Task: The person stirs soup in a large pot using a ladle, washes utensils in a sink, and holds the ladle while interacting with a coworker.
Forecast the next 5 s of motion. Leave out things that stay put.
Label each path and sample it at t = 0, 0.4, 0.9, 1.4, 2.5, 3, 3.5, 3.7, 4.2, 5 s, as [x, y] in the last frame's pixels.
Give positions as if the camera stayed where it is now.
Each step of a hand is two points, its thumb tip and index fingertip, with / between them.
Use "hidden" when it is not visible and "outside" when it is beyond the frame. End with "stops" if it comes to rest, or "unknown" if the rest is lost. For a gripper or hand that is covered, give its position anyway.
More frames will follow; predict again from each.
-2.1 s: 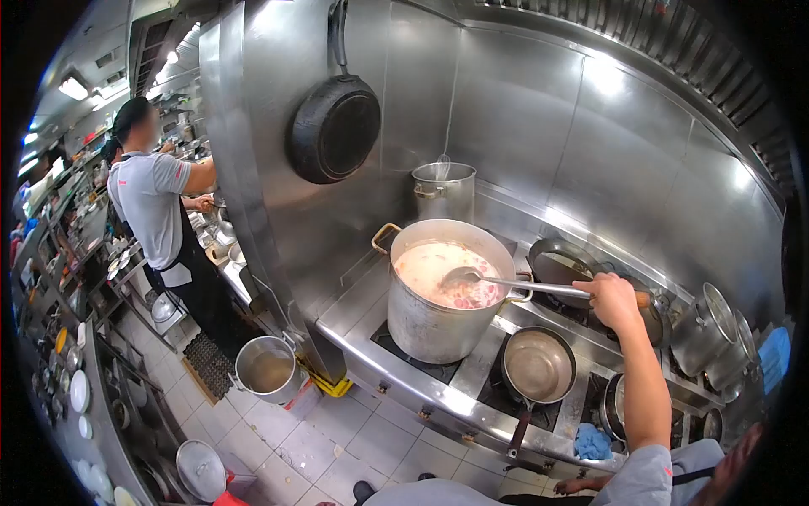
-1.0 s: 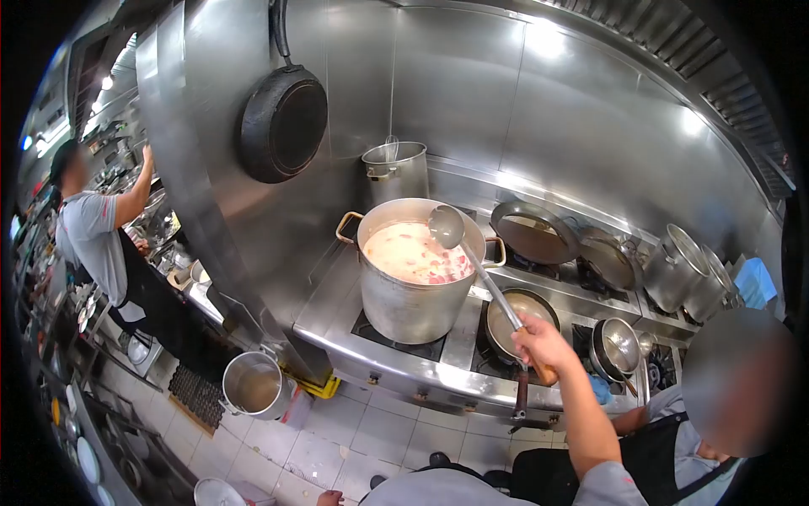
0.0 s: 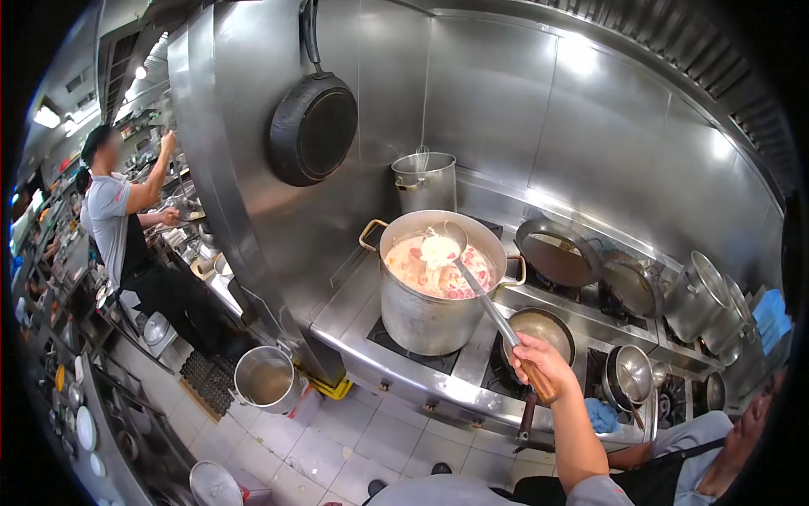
long steel ladle with wooden handle: [488, 299] [494, 300] [496, 293] [522, 287] [507, 285] [492, 294] [492, 293] [493, 292] [486, 284] [496, 302]

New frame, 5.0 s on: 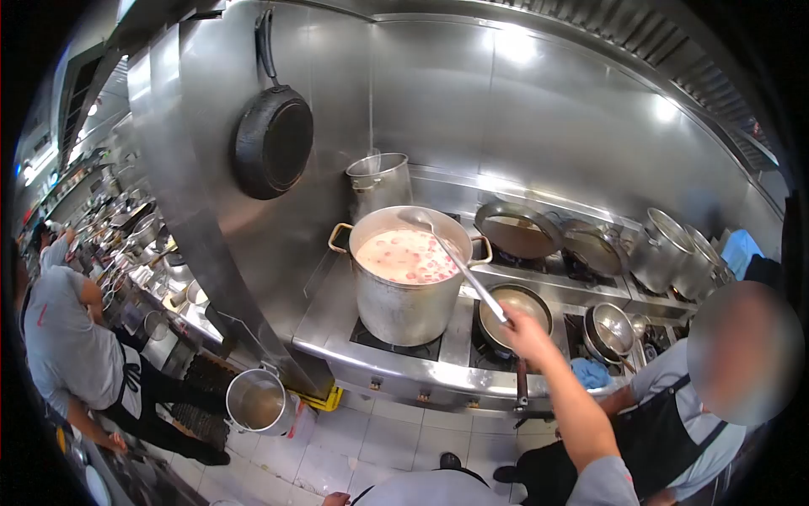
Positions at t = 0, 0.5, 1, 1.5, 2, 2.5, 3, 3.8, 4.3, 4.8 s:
long steel ladle with wooden handle: [470, 277] [457, 302] [456, 428] outside outside outside outside hidden hidden hidden
left hand: [346, 493]/[347, 495] [336, 504]/outside [343, 503]/[342, 505] [390, 481]/[383, 485] outside outside [555, 504]/[549, 504] outside outside unknown
right hand: [506, 324]/[503, 302] [470, 343]/[471, 331] [491, 491]/[483, 482] outside outside outside outside unknown

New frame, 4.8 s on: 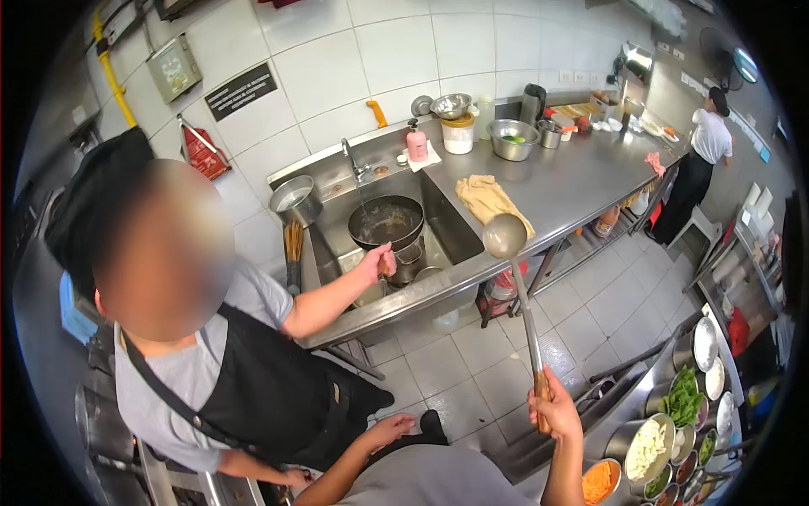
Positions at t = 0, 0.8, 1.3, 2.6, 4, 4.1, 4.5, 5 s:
long steel ladle with wooden handle: [527, 319] [441, 190] [414, 221] [371, 211] [382, 201] [382, 209] [389, 216] [392, 193]
left hand: [412, 424]/[414, 421] [440, 342]/[442, 343] [432, 255]/[432, 255] [404, 246]/[387, 248] [418, 228]/[415, 232] [415, 237]/[415, 240] [423, 235]/[420, 236] [429, 226]/[428, 229]
right hand: [533, 402]/[545, 366] [480, 201]/[471, 197] [430, 228]/[430, 232] [352, 162]/[348, 167] [353, 181]/[353, 185] [353, 190]/[351, 190] [361, 193]/[364, 198] [349, 177]/[346, 174]

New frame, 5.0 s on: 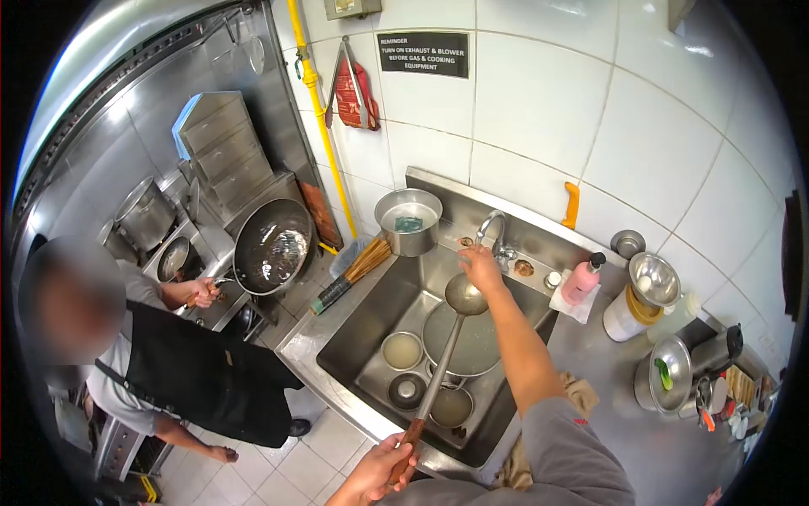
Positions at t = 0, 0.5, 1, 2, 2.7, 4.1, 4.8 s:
long steel ladle with wooden handle: [444, 361] [440, 353] [435, 351] [378, 477] outside [151, 475] [127, 467]
left hand: [408, 445]/[415, 437] [418, 445]/[419, 434] [416, 441]/[412, 425] outside outside [153, 501]/[158, 499] [136, 491]/[142, 487]
right hand: [464, 261]/[466, 254] [480, 285]/[474, 281] [472, 262]/[470, 263] [435, 384]/[413, 379] [180, 466]/[176, 473] [126, 454]/[128, 462] [133, 483]/[135, 482]

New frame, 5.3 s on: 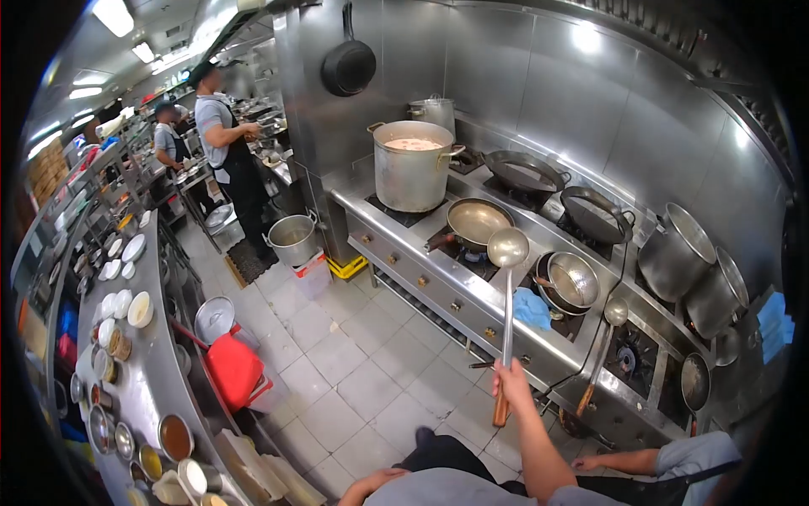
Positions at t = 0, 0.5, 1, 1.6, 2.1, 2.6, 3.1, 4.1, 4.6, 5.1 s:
long steel ladle with wooden handle: [508, 323] [483, 251] [474, 245] stops
left hand: [404, 473]/[409, 472] [335, 422]/[336, 425] [321, 398]/[321, 401] [290, 344]/[290, 349] [314, 300]/[315, 304] [300, 338]/[300, 340] [292, 349]/[294, 351] [280, 362]/[281, 363] [277, 359]/[278, 360] [276, 356]/[277, 357]
right hand: [498, 363]/[498, 363] [478, 256]/[479, 258] [473, 255]/[464, 262] [398, 340]/[400, 351] [372, 384]/[372, 394] [363, 406]/[367, 412] [381, 377]/[384, 383] [361, 388]/[368, 393] [360, 402]/[363, 407] [358, 397]/[360, 402]

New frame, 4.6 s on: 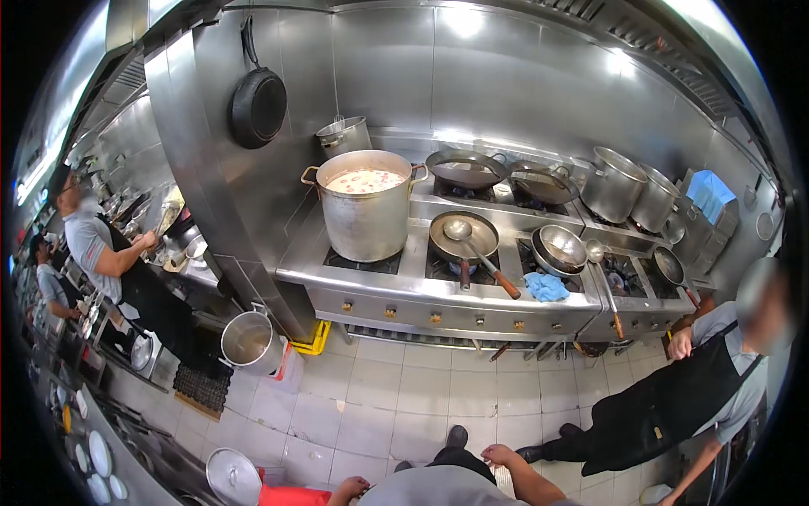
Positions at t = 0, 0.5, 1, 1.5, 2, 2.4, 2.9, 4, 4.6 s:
left hand: [368, 483]/[367, 482] [363, 480]/[364, 481] [369, 484]/[368, 486] [369, 481]/[367, 482] [367, 480]/[368, 480] [380, 480]/[384, 478] [375, 466]/[375, 465] [368, 478]/[368, 478] [372, 482]/[373, 481]

